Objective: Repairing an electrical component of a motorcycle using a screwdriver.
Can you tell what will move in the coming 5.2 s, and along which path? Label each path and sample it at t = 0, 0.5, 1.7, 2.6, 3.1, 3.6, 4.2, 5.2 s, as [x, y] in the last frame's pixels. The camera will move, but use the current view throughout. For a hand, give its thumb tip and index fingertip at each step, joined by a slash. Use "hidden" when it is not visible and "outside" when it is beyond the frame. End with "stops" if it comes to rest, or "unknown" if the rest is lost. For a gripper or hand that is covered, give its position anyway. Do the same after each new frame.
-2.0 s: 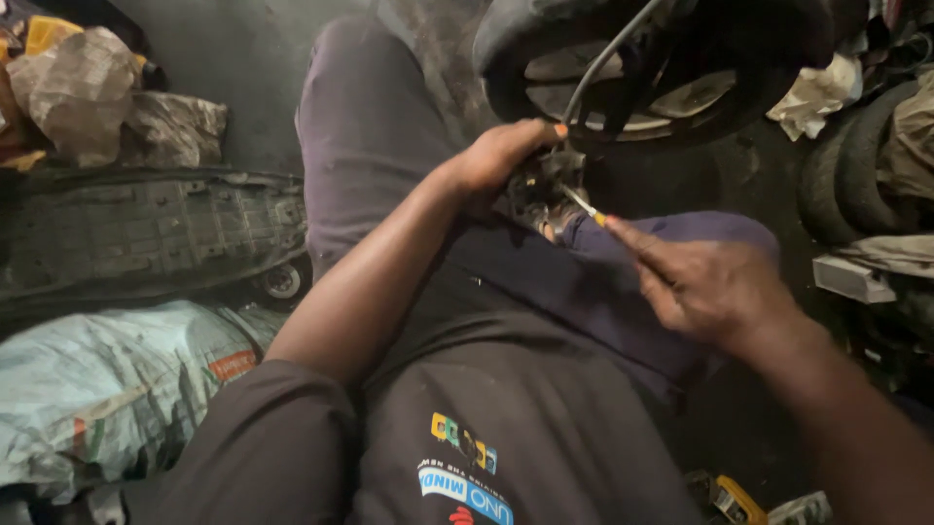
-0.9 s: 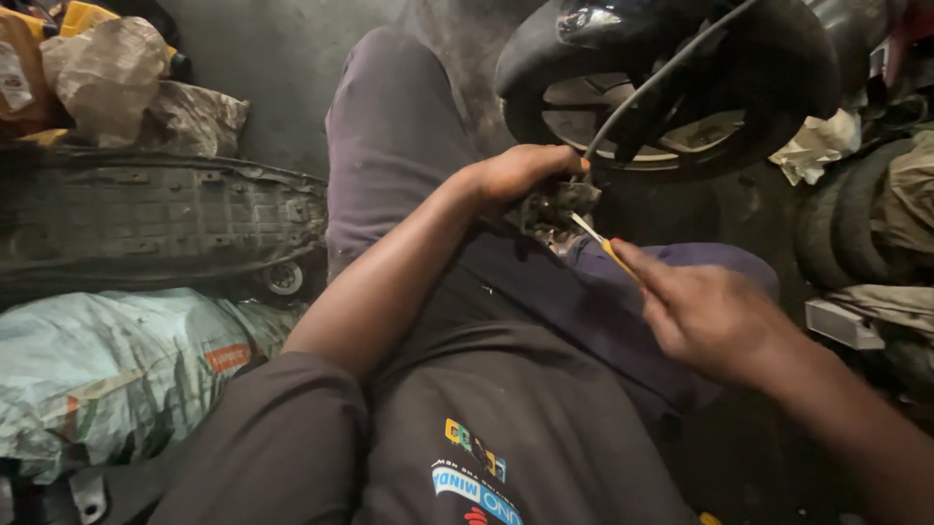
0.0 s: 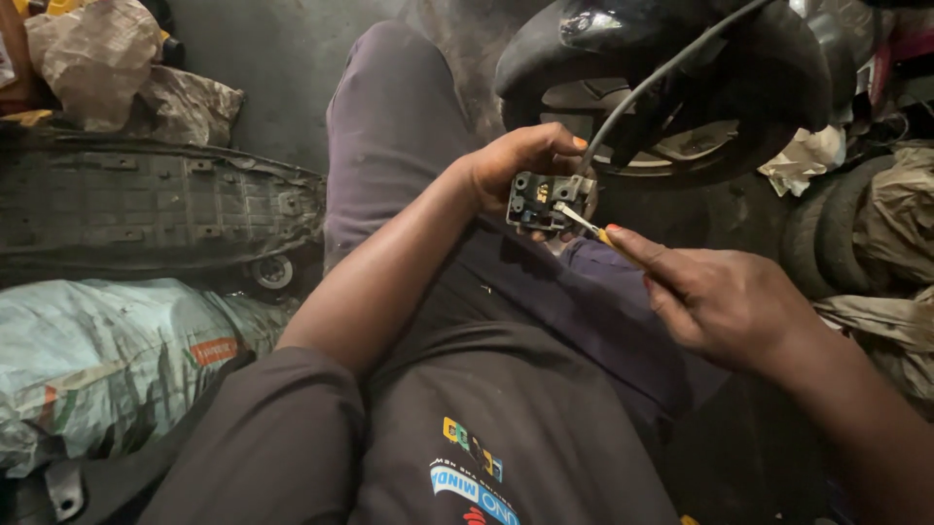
metal brake caliper with hose: [552, 201] [556, 201] [569, 197] [586, 167] [584, 158] [579, 169] [573, 170] [588, 187]
yellow screwdriver with green handle: [610, 241] [612, 243] [615, 238] [622, 245] [619, 240] [619, 247] [601, 206] [643, 223]
left hand: [578, 142]/[594, 189] [577, 142]/[597, 166] [586, 153]/[594, 177] [596, 146]/[598, 152] [599, 168]/[604, 144] [581, 201]/[601, 160] [580, 183]/[594, 146] [581, 211]/[604, 167]
right hand: [647, 290]/[606, 221] [641, 278]/[612, 226] [678, 290]/[616, 230] [614, 258]/[612, 211] [611, 252]/[613, 199] [616, 253]/[615, 197] [604, 256]/[604, 205] [593, 215]/[620, 182]

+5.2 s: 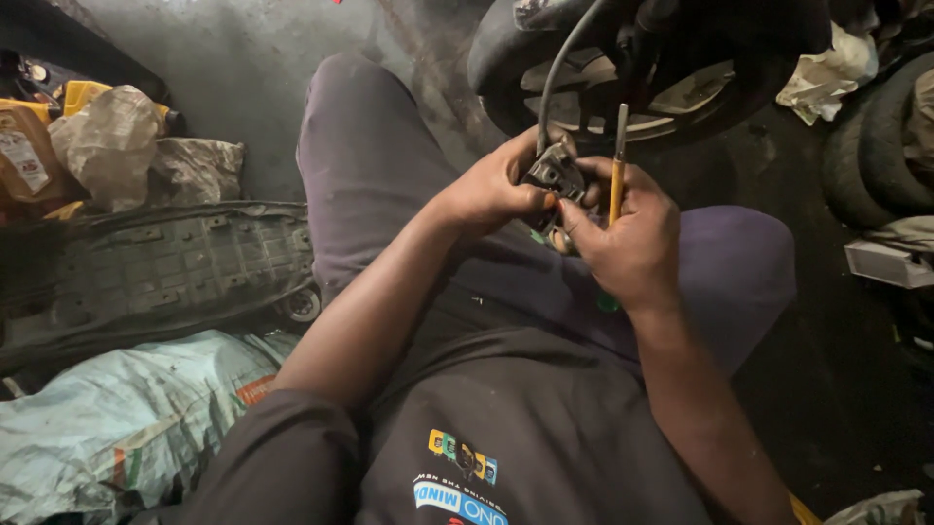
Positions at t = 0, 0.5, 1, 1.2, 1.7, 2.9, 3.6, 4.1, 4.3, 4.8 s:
metal brake caliper with hose: [555, 175] [550, 174] [560, 175] [540, 188] [526, 171] [542, 170] [522, 154] [524, 159] stops
yellow screwdriver with green handle: [616, 201] [618, 213] [631, 200] [620, 257] [587, 284] [568, 248] [575, 276] [567, 273] stops
left hand: [553, 201]/[571, 149] [551, 197]/[578, 140] [550, 187]/[577, 147] [531, 146]/[576, 141] [515, 136]/[557, 130] [532, 132]/[562, 137] [490, 104]/[542, 117] [488, 100]/[548, 120] [482, 96]/[545, 120] [499, 105]/[547, 127]
right hand: [564, 203]/[582, 165] [567, 198]/[581, 178] [580, 188]/[594, 176] [643, 210]/[596, 206] [595, 311]/[594, 255] [586, 292]/[571, 244] [579, 322]/[577, 250] [570, 317]/[564, 248] [566, 321]/[560, 250] [566, 309]/[565, 240]

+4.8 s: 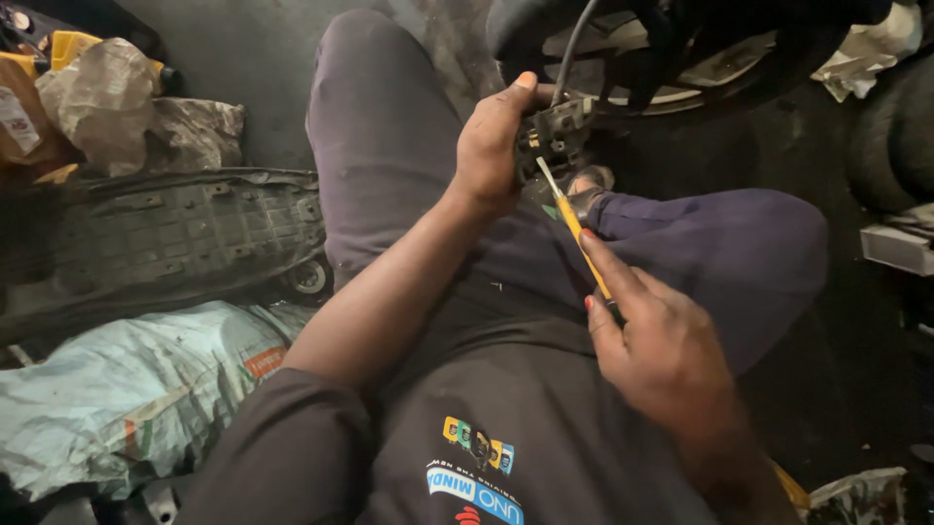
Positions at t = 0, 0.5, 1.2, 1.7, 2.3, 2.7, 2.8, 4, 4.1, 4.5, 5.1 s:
metal brake caliper with hose: [553, 137] [545, 133] [548, 123] [546, 118] [528, 119] [535, 126] stops
yellow screwdriver with green handle: [588, 255] [575, 265] [580, 270] [575, 258] [557, 262] [561, 263] [554, 260] [569, 256] stops
left hand: [523, 76]/[575, 101] [508, 68]/[575, 88] [517, 76]/[567, 79] [509, 77]/[557, 82] [482, 73]/[549, 77] [512, 100]/[551, 82] stops
right hand: [589, 300]/[591, 227] [574, 302]/[579, 239] [589, 314]/[583, 242] [575, 295]/[576, 233] [560, 293]/[561, 237] [558, 283]/[558, 229] [553, 280]/[547, 231] [569, 275]/[564, 227] [570, 274]/[568, 230] [567, 269]/[532, 254] [578, 261]/[532, 238]

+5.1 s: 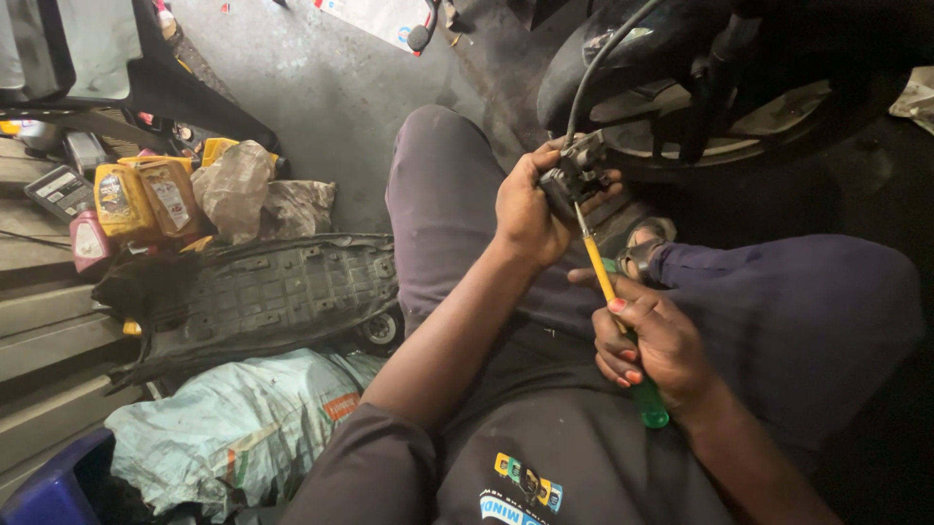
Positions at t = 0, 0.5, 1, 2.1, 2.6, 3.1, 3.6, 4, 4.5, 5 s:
metal brake caliper with hose: [575, 172] [580, 183] [579, 178] [572, 187] [569, 186] [569, 184] [579, 197] [578, 189] [583, 197] [563, 174]
yellow screwdriver with green handle: [611, 299] [635, 299] [619, 297] [605, 313] [584, 307] [582, 308] [610, 309] [632, 323] [614, 311] [588, 305]
left hand: [550, 153]/[584, 136] [566, 146]/[585, 148] [559, 150]/[588, 139] [549, 156]/[590, 147] [543, 157]/[586, 146] [539, 156]/[578, 142] [551, 161]/[596, 151] [554, 160]/[596, 146] [556, 173]/[603, 155] [533, 150]/[567, 128]
right hand: [617, 298]/[573, 276] [630, 312]/[609, 277] [616, 307]/[598, 273] [609, 324]/[576, 309] [583, 317]/[553, 294] [579, 317]/[551, 296] [613, 318]/[582, 297] [638, 339]/[605, 279] [617, 321]/[578, 276] [588, 313]/[568, 265]

